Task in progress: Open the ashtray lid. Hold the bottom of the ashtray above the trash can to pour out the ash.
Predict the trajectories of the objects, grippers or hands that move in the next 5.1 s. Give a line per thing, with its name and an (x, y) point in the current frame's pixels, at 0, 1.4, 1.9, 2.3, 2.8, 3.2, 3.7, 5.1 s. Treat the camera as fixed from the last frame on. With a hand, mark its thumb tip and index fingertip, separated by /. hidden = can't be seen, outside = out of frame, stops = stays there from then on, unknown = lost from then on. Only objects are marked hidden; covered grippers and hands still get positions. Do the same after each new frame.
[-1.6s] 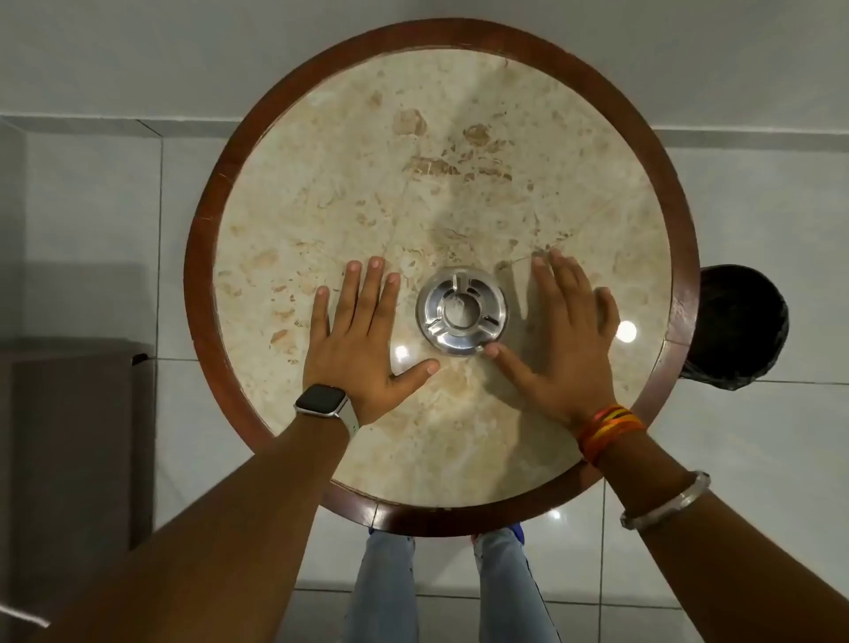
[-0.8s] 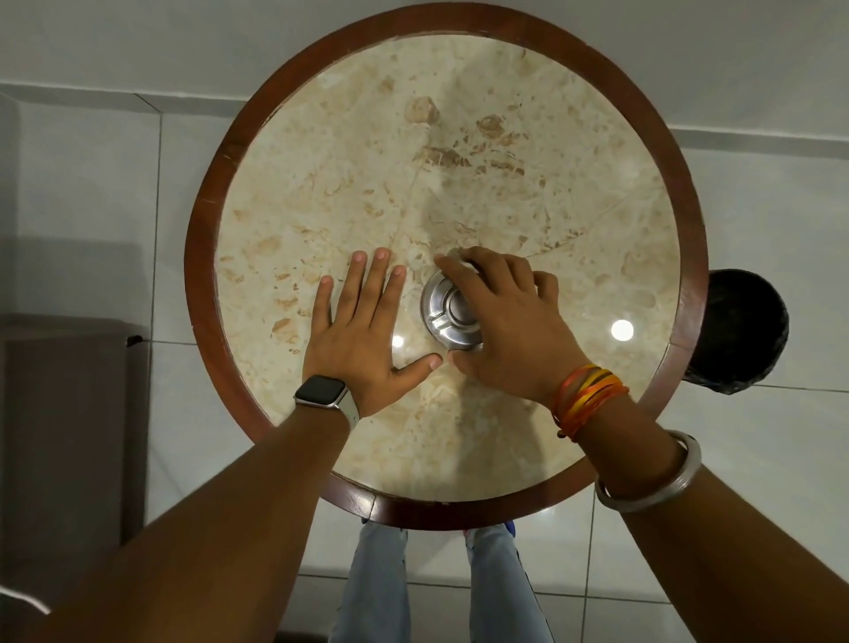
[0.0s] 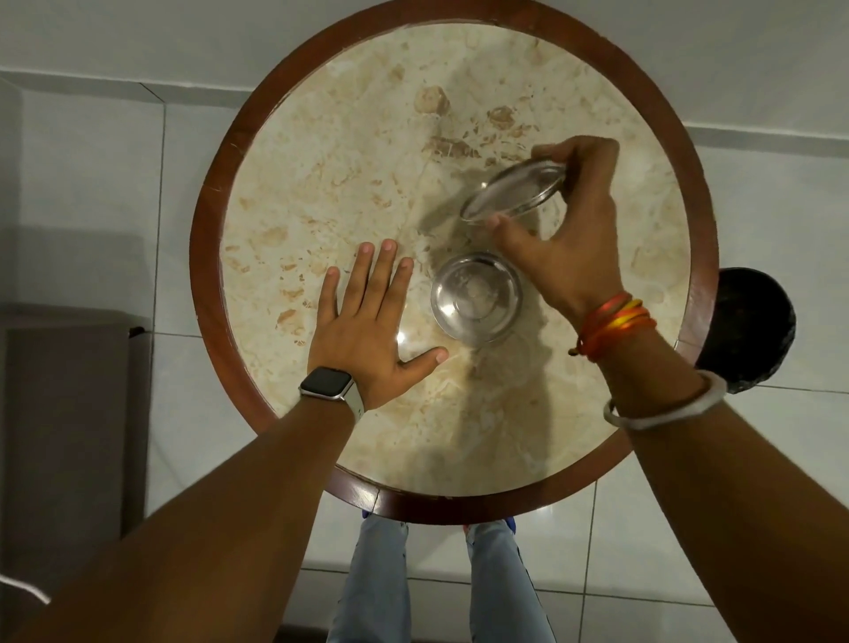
steel ashtray lid with center hole: (513, 191) (473, 193) stops
round steel ashtray bowl: (476, 297) (467, 302) (586, 301) (771, 306) (802, 336) (784, 336) hidden (738, 323)
left hand: (442, 344)/(398, 255) (444, 344)/(400, 255) (552, 341)/(524, 253) (683, 320)/(659, 239) (688, 313)/(674, 236) stops
right hand: (487, 221)/(548, 167) (436, 346)/(499, 266) (556, 345)/(633, 264) (726, 338)/outside (768, 347)/outside (754, 341)/(826, 310) (741, 323)/(797, 314) (780, 314)/(712, 325)

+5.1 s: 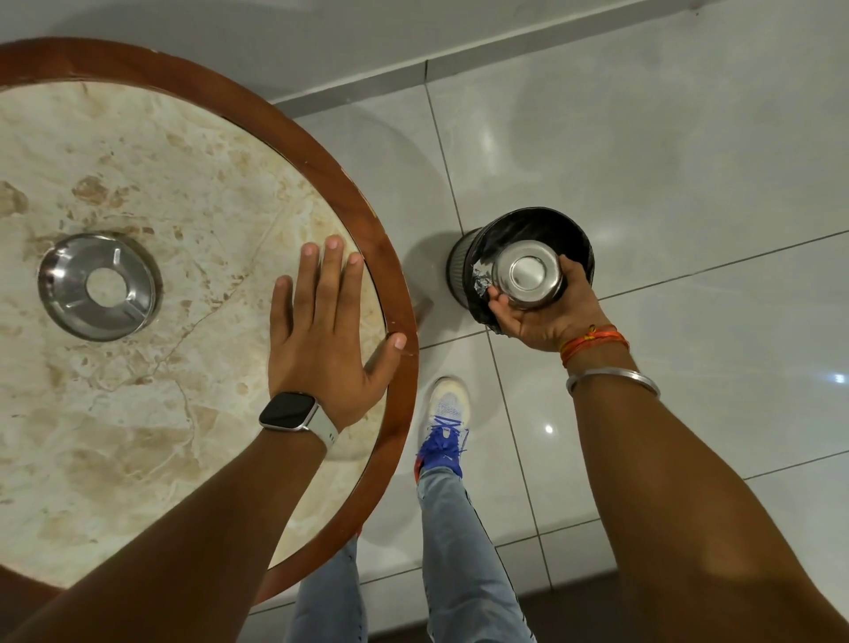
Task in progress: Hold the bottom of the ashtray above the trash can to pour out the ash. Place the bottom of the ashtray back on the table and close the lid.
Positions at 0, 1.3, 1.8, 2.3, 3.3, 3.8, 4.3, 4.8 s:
round steel ashtray bowl: (527, 273) (557, 250) (550, 251) (552, 254) (430, 287) (311, 337) (187, 381) (186, 381)
left hand: (392, 325)/(344, 249) (622, 326)/(597, 234) (599, 336)/(579, 248) (564, 332)/(538, 247) (294, 337)/(240, 276) (209, 387)/(146, 334) (133, 421)/(57, 378) (132, 420)/(53, 379)

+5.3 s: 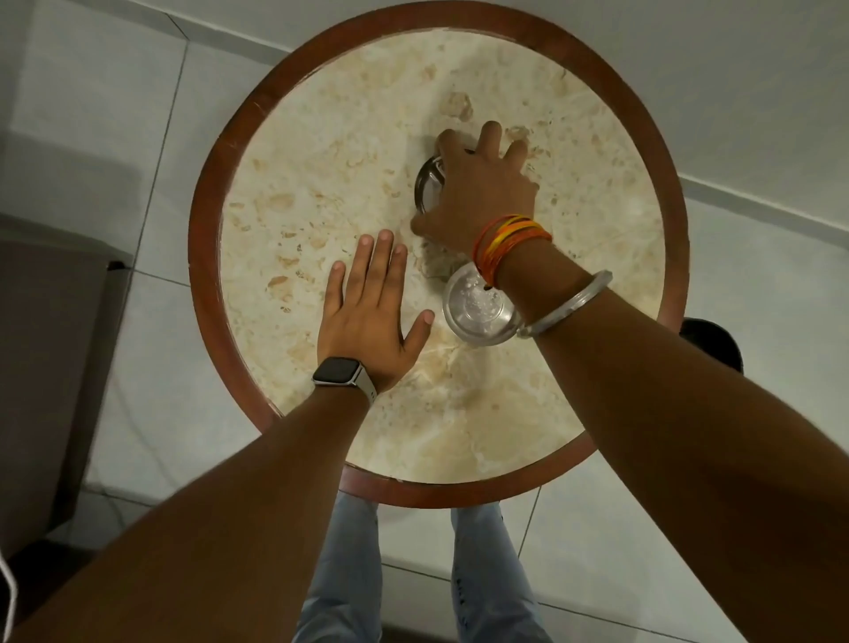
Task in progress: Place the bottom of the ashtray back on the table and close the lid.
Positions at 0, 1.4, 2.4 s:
steel ashtray lid with center hole: (456, 191) (480, 301) (486, 302)
right hand: (417, 221)/(447, 141) (457, 345)/(494, 274) (458, 339)/(504, 272)

